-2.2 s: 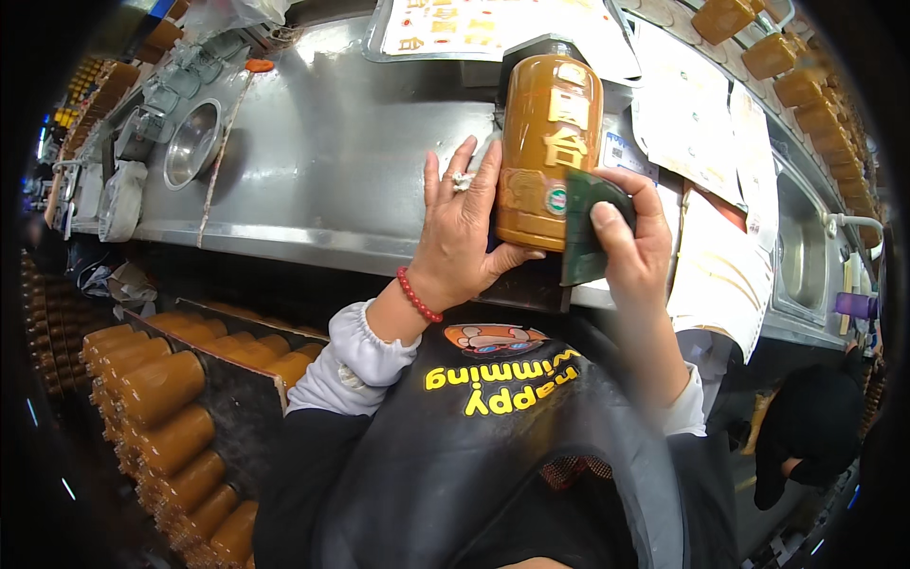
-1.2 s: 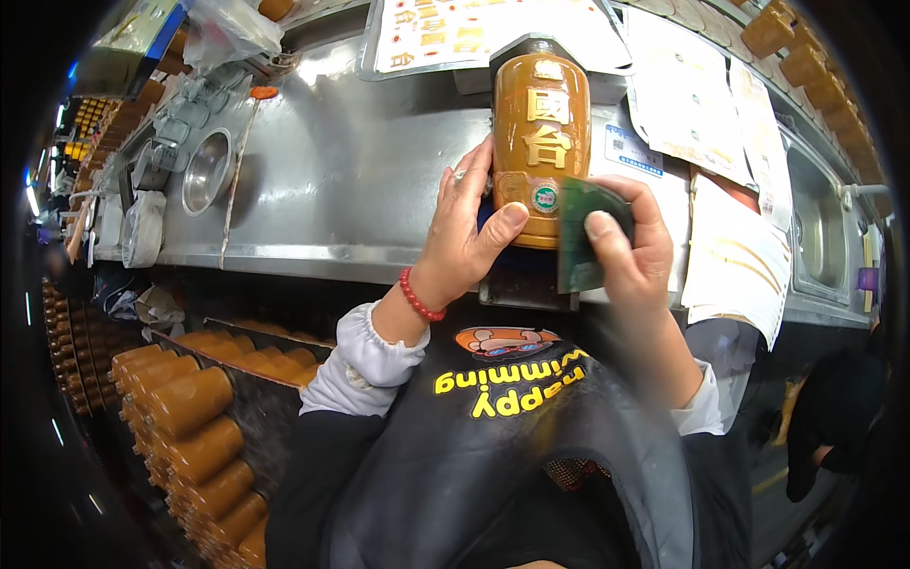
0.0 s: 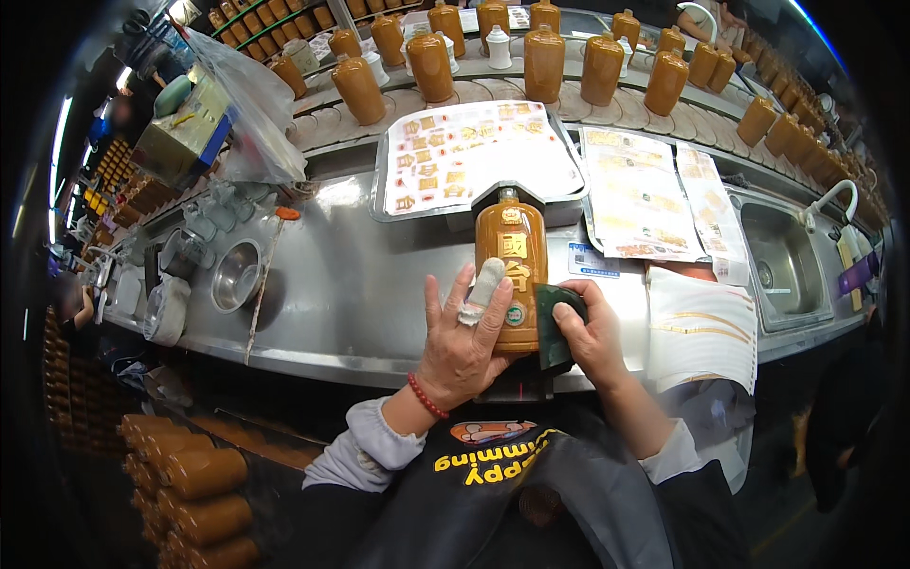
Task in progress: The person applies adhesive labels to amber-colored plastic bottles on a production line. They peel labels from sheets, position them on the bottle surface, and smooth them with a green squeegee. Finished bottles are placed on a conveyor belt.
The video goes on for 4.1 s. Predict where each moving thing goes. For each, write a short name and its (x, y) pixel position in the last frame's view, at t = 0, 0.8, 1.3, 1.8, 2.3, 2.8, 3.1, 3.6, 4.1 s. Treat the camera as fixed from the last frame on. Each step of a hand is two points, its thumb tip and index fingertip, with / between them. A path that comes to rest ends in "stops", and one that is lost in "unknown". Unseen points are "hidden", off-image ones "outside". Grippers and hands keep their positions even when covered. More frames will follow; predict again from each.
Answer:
green squeegee: (556, 323) (552, 325) (546, 325) (554, 326) (565, 316) (575, 323) (576, 320) (556, 302) (562, 298)
left hand: (514, 351)/(506, 281) (524, 355)/(475, 278) (520, 356)/(471, 281) (516, 354)/(464, 280) (516, 353)/(463, 278) (515, 344)/(540, 312) (533, 348)/(556, 338) (513, 361)/(501, 300) (513, 352)/(467, 276)
right hand: (558, 305)/(559, 291) (555, 308)/(554, 291) (556, 306)/(555, 291) (561, 306)/(559, 287) (564, 301)/(562, 283) (579, 306)/(575, 292) (578, 303)/(577, 289) (550, 315)/(554, 293) (546, 328)/(546, 300)

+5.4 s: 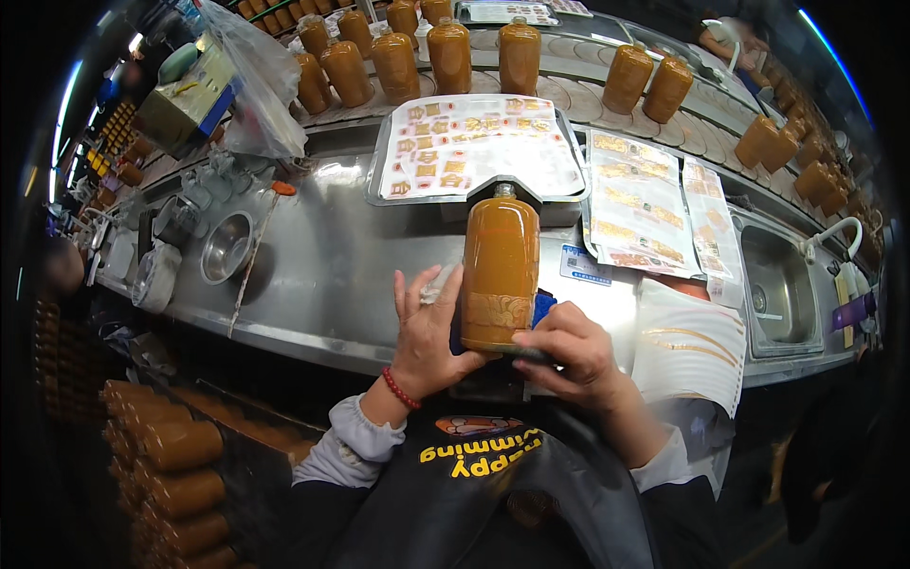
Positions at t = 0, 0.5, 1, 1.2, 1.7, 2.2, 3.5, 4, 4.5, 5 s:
green squeegee: (515, 353) (507, 355) (514, 348) (589, 330) hidden hidden hidden hidden hidden hidden
thin gold strip label: (692, 351) (692, 351) hidden hidden hidden (656, 346) (540, 345) (500, 343) stops
left hand: (498, 347)/(459, 266) (499, 345)/(459, 266) (507, 348)/(466, 257) (492, 352)/(453, 269) (602, 376)/(616, 356) (630, 335)/(621, 325) (485, 345)/(459, 286) (480, 342)/(470, 338) (484, 329)/(462, 311) (488, 332)/(460, 307)
right hand: (528, 357)/(521, 333) (520, 350)/(517, 327) (525, 349)/(518, 328) (590, 335)/(587, 313) (676, 368)/(668, 347) (668, 357)/(666, 334) (522, 355)/(531, 345) (517, 352)/(526, 344) (522, 345)/(534, 340) (520, 346)/(535, 341)

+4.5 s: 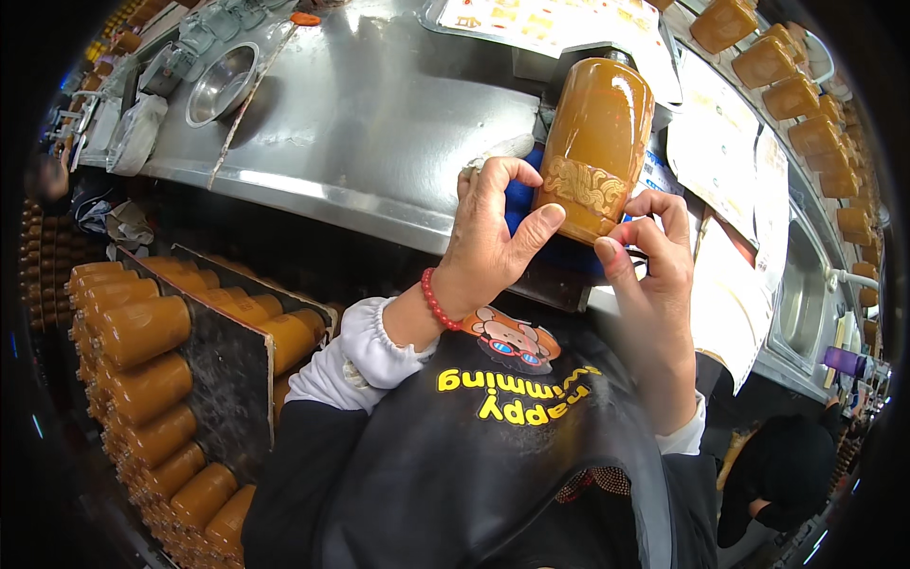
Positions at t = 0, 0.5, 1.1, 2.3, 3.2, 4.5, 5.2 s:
thin gold strip label: (583, 232) (581, 234) (593, 237) (614, 248) (630, 252) stops
left hand: (560, 212)/(532, 181) (562, 218)/(529, 177) (547, 260)/(567, 253) (544, 263)/(564, 270) (540, 252)/(562, 271) (546, 256)/(573, 269) (528, 252)/(554, 266)
right hand: (599, 245)/(616, 245) (597, 246)/(615, 245) (594, 244)/(616, 246) (623, 256)/(629, 267) (620, 261)/(632, 264) (647, 252)/(640, 219) (619, 269)/(633, 266)

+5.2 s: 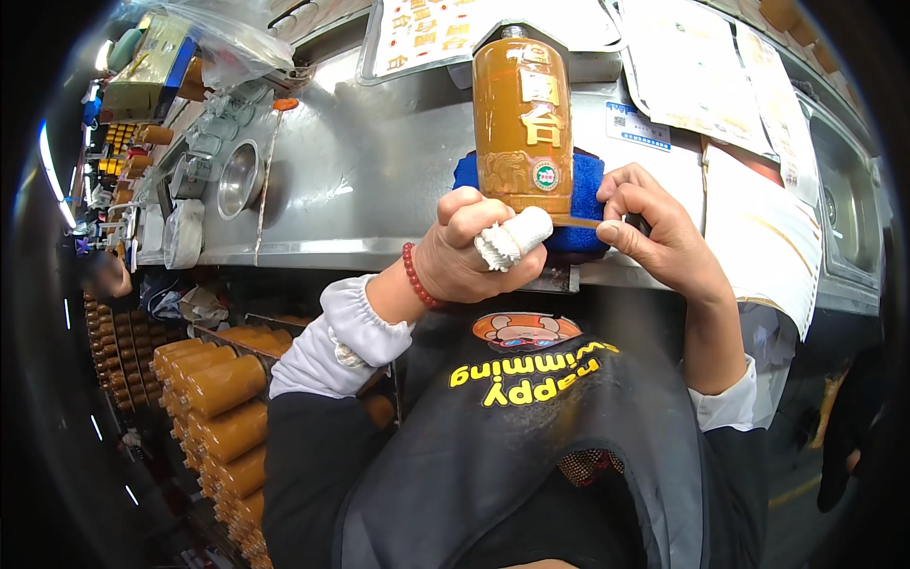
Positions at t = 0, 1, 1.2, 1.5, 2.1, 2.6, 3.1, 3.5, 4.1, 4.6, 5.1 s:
thin gold strip label: (572, 220) (564, 220) (566, 219) (568, 218) (556, 220) (550, 219) (548, 219) (539, 219) (524, 220) (538, 220) (537, 221)
left hand: (511, 249)/(533, 255) (508, 246)/(529, 254) (510, 247)/(529, 254) (512, 244)/(536, 252) (508, 245)/(523, 253) (507, 251)/(521, 256) (504, 251)/(519, 256) (549, 224)/(591, 209) (524, 227)/(467, 143) (534, 213)/(467, 130) (518, 208)/(468, 134)
right hand: (597, 238)/(618, 230) (588, 223)/(607, 223) (590, 224)/(611, 222) (589, 223)/(610, 220) (582, 220)/(605, 218) (578, 219)/(602, 217) (576, 216)/(600, 215) (579, 216)/(600, 213) (583, 216)/(602, 213) (572, 242)/(575, 214) (575, 245)/(571, 211)

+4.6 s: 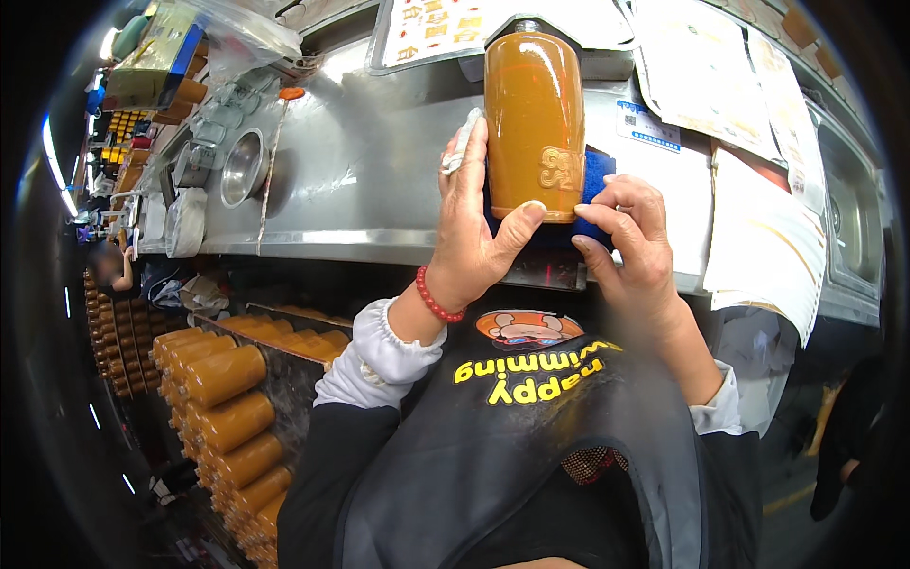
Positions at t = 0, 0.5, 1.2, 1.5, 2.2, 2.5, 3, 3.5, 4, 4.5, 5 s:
amber bottle: (535, 125) (535, 125) (535, 127) (535, 127) (535, 125) (536, 126) (545, 123) (529, 124) (516, 128) (514, 145) (511, 150)
green squeegee: hidden hidden hidden hidden (588, 229) (582, 231) (591, 232) (575, 231) (616, 190) hidden hidden
left hand: (544, 209)/(479, 122) (530, 203)/(480, 127) (519, 256)/(533, 229) (544, 247)/(576, 233) (516, 239)/(530, 201) (526, 223)/(490, 146) (545, 219)/(517, 130) (541, 215)/(508, 137) (520, 217)/(464, 138) (514, 227)/(468, 155) (509, 230)/(464, 164)
right hand: (581, 239)/(586, 211) (584, 243)/(582, 208) (595, 252)/(586, 207) (604, 247)/(602, 200) (588, 203)/(586, 192) (579, 208)/(584, 195) (590, 205)/(592, 195) (577, 211)/(581, 196) (623, 194)/(611, 159) (797, 105)/(800, 102) (798, 87)/(806, 91)

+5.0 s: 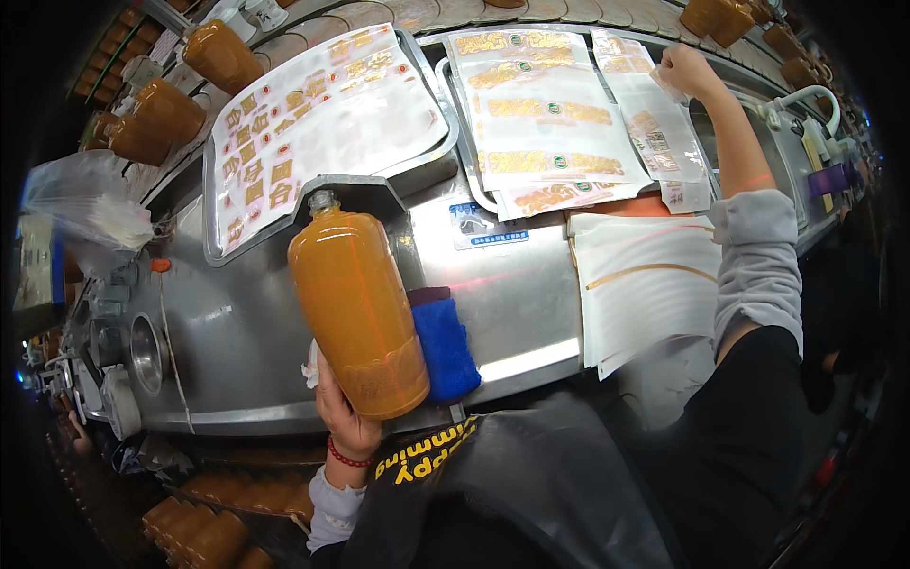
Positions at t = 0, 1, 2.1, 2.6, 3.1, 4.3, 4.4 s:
amber bottle: (357, 310) (380, 286) (393, 280) (382, 294) stops
clear label with square gold character seal: (668, 85) (386, 301) (372, 281) (367, 290) (366, 283) (372, 280) (365, 286)
left hand: (381, 394)/(321, 340) (422, 382)/(324, 315) (353, 276)/(314, 223) (343, 289)/(318, 230) (346, 289)/(318, 229) (330, 263)/(326, 212) (330, 263)/(329, 213)
right hand: (658, 69)/(669, 69) (394, 292)/(411, 283) (396, 280)/(365, 249) (392, 326)/(366, 278) (396, 316)/(364, 271) (422, 263)/(351, 249) (426, 256)/(352, 259)

